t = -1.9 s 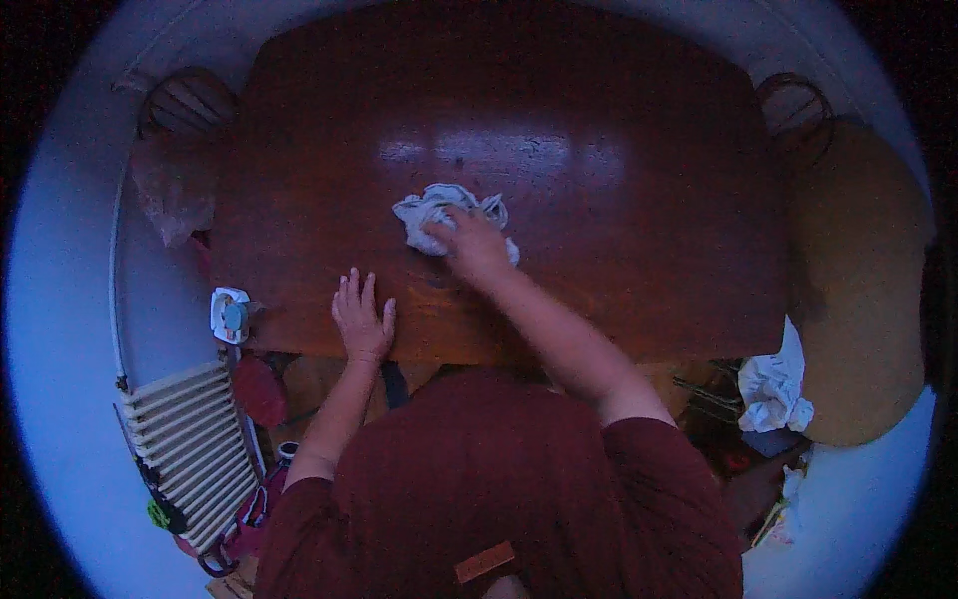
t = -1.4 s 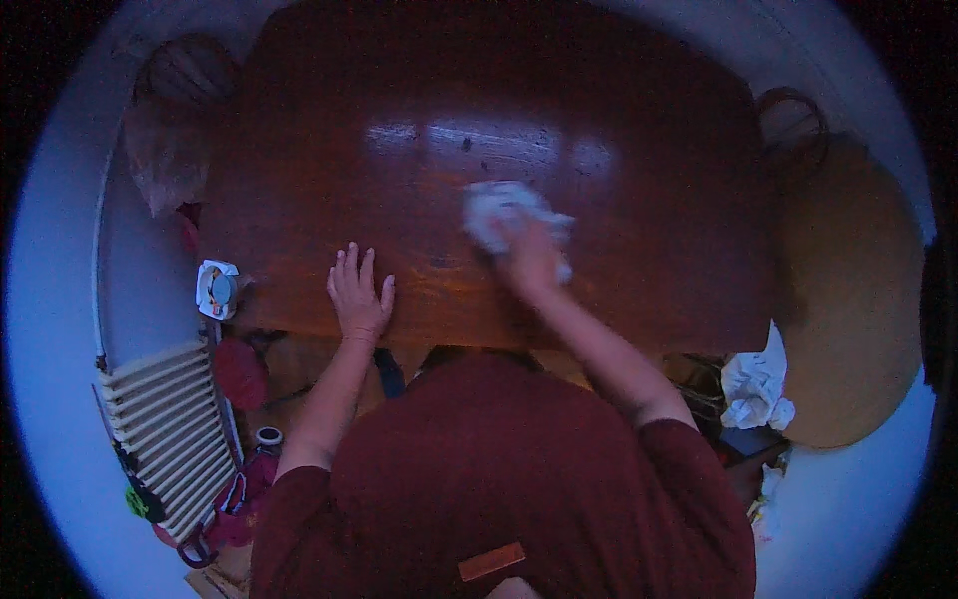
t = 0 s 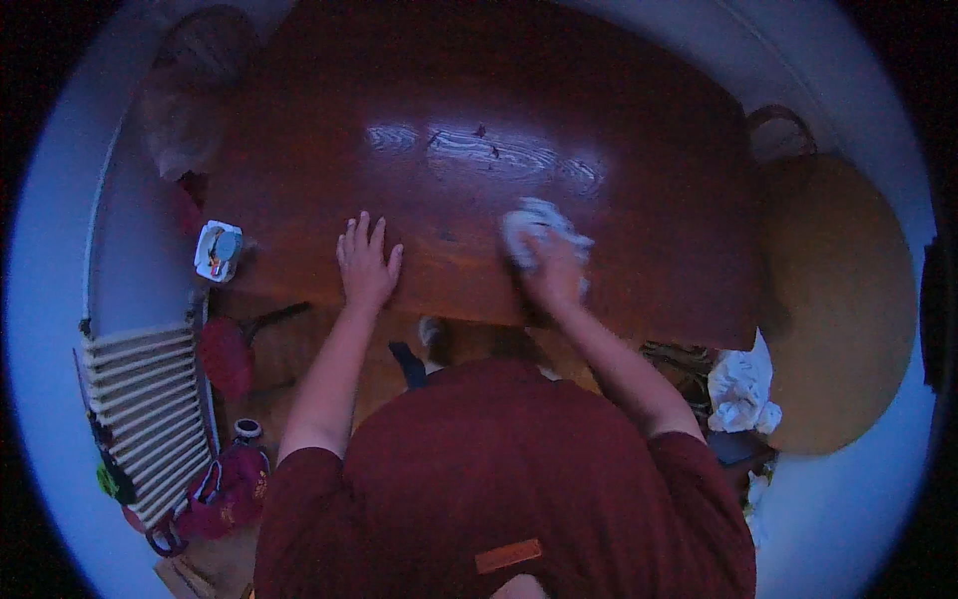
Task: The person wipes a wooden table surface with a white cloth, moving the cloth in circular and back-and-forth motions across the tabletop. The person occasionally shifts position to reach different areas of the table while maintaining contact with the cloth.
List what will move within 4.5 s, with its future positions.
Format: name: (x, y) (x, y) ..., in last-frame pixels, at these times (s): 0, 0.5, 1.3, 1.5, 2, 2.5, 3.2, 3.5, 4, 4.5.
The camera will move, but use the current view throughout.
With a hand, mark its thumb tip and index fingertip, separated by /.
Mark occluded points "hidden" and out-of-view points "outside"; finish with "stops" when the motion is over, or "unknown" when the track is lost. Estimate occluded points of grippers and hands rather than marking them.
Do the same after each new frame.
white cleaning cloth: (545, 238) (643, 300) (590, 295) (465, 270) (546, 289) (627, 313) (646, 321) (609, 295) (645, 320) (616, 307)
left hand: (394, 248)/(380, 219) (412, 350)/(393, 334) (436, 466)/(429, 463) (439, 466)/(434, 465) (445, 464)/(441, 464) (438, 435)/(436, 431) (433, 421)/(430, 418) (441, 431)/(437, 426) (515, 416)/(509, 408) (537, 447)/(530, 442)
right hand: (530, 269)/(524, 233) (651, 334)/(640, 311) (606, 325)/(584, 312) (491, 292)/(464, 282) (567, 312)/(542, 305) (639, 338)/(621, 329) (648, 339)/(638, 327) (600, 320)/(588, 300) (652, 340)/(643, 336) (630, 326)/(623, 312)

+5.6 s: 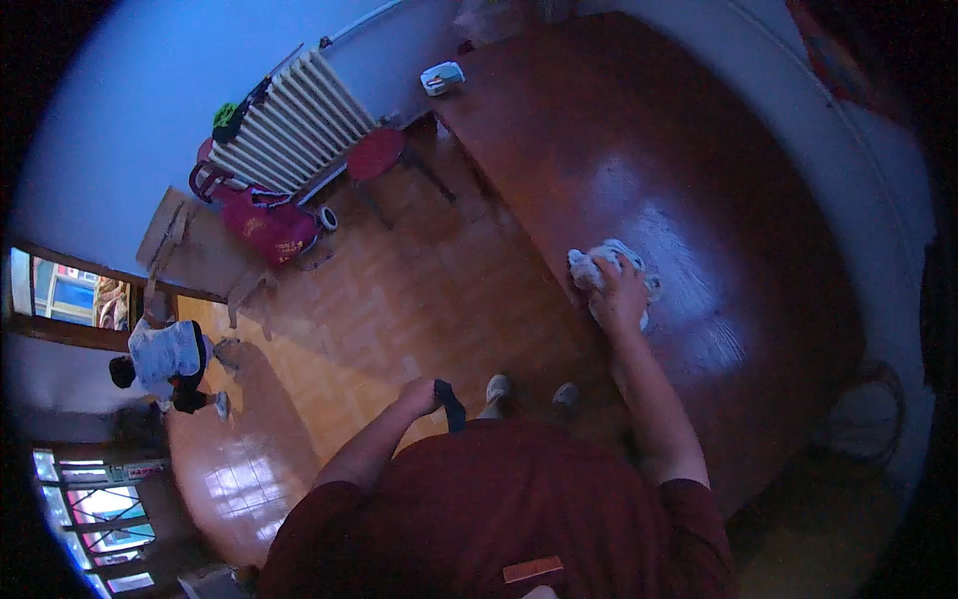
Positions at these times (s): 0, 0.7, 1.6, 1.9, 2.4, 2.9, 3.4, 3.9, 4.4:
white cleaning cloth: (608, 271) (631, 313) (659, 378) (689, 478) (692, 488) (665, 398) (706, 445) (724, 497) (705, 362)
left hand: (447, 396)/(448, 390) (446, 393)/(448, 386) (470, 360)/(474, 355) (474, 360)/(479, 355) (489, 337)/(492, 333) (478, 318)/(481, 310) (576, 318)/(578, 307) (625, 311)/(625, 282) (627, 312)/(627, 279)
right hand: (599, 291)/(601, 260) (614, 329)/(616, 303) (635, 405)/(649, 380) (661, 486)/(687, 472) (668, 493)/(692, 483) (640, 406)/(655, 384) (683, 451)/(701, 433) (701, 508)/(725, 492) (684, 387)/(693, 359)

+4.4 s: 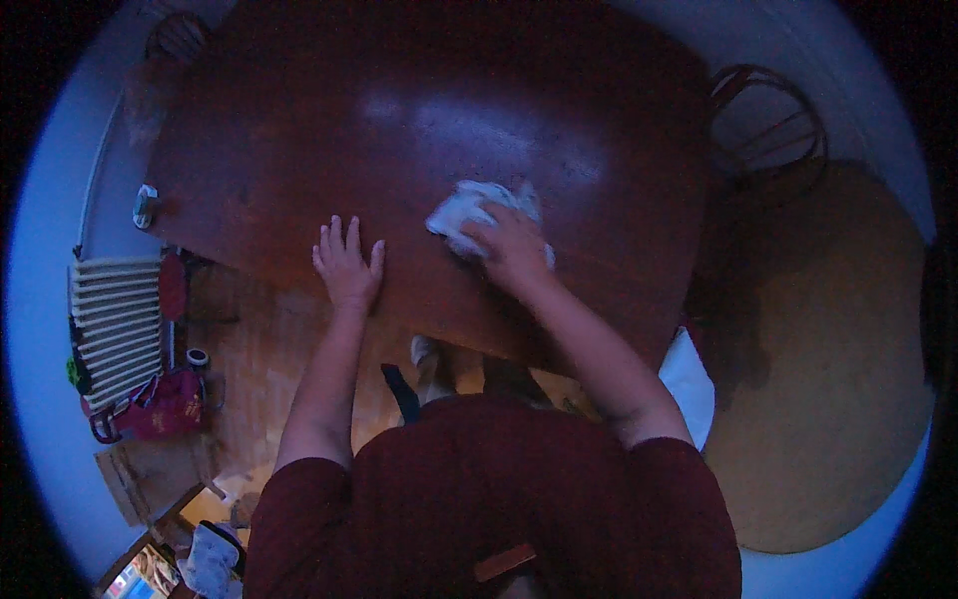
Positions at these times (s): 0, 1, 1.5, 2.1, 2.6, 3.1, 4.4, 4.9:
white cleaning cloth: (486, 217) (677, 287) (613, 205) (541, 170) (550, 180) (685, 238) (681, 235) (696, 192)
left hand: (377, 243)/(352, 218) (383, 247)/(358, 221) (373, 247)/(351, 222) (366, 247)/(345, 219) (378, 251)/(356, 224) (379, 252)/(356, 226) (474, 178)/(458, 145) (473, 187)/(458, 152)
right hand: (487, 256)/(467, 227) (664, 309)/(673, 280) (608, 234)/(609, 206) (530, 195)/(530, 174) (521, 202)/(517, 179) (665, 240)/(676, 223) (650, 227)/(660, 214) (684, 203)/(694, 186)

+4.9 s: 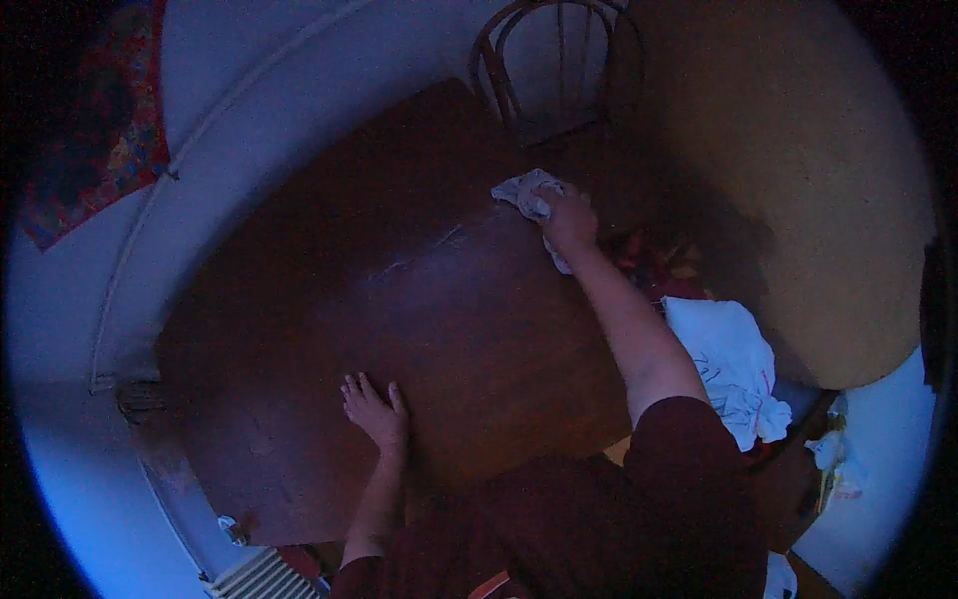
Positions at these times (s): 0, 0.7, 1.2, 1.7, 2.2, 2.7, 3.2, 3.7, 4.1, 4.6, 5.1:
white cleaning cloth: (536, 201) (503, 175) (454, 183) (394, 277) (393, 263) (486, 149) (481, 128) (389, 242) (404, 196) (482, 127) (473, 157)
right hand: (537, 222)/(530, 198) (496, 191)/(498, 177) (444, 209)/(447, 197) (385, 288)/(385, 271) (379, 283)/(384, 262) (448, 173)/(461, 160) (471, 157)/(470, 148) (385, 262)/(380, 252) (395, 220)/(398, 213) (470, 149)/(471, 142) (451, 183)/(450, 166)

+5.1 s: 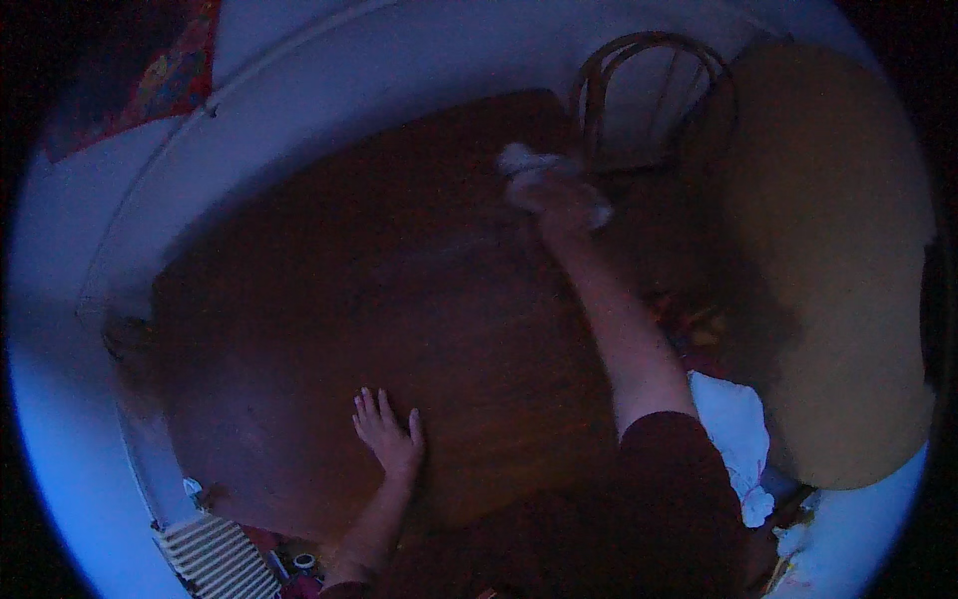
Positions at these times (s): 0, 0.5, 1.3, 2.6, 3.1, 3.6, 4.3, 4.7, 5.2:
white cleaning cloth: (546, 183) (403, 325) (532, 294) (556, 389) (431, 465) (528, 438) (567, 460) (631, 445) (446, 512)
left hand: (411, 414)/(379, 392) (407, 408)/(377, 388) (404, 402)/(374, 383) (380, 483)/(356, 467) (384, 481)/(358, 461) (386, 484)/(361, 460) (403, 518)/(376, 488) (400, 515)/(375, 487) (388, 526)/(377, 507)
right hand: (517, 204)/(519, 185) (401, 349)/(404, 331) (516, 329)/(523, 306) (535, 416)/(538, 394) (443, 483)/(434, 473) (506, 458)/(499, 441) (538, 484)/(526, 476) (612, 467)/(606, 458) (453, 531)/(439, 531)

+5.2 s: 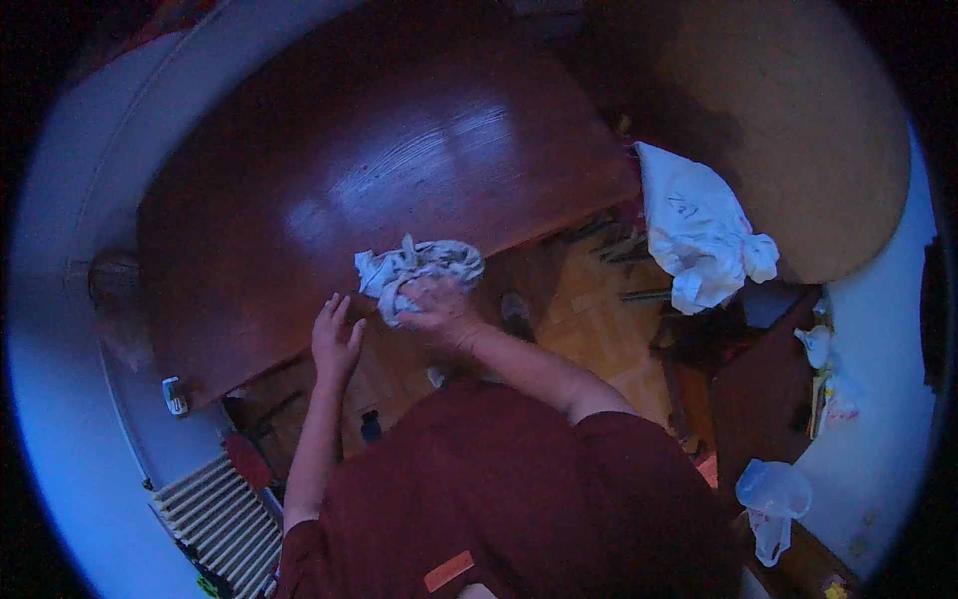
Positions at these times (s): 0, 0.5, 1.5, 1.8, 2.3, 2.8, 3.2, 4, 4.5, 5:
white cleaning cloth: (416, 276) (460, 246) (369, 281) (441, 243) (357, 278) (276, 323) (333, 277) (295, 305) (294, 269) (248, 290)
left hand: (359, 324)/(346, 299) (334, 407)/(323, 393) (422, 461)/(414, 458) (427, 461)/(418, 459) (415, 483)/(406, 479) (429, 491)/(430, 491) (433, 497)/(430, 497) (400, 482)/(401, 482) (350, 448)/(351, 449) (353, 467)/(354, 467)
right hand: (429, 307)/(412, 303) (457, 286)/(435, 279) (401, 315)/(378, 317) (468, 278)/(442, 281) (388, 299)/(363, 309) (297, 339)/(284, 342) (358, 298)/(339, 304) (322, 323)/(304, 333) (320, 284)/(296, 295) (268, 296)/(254, 302)

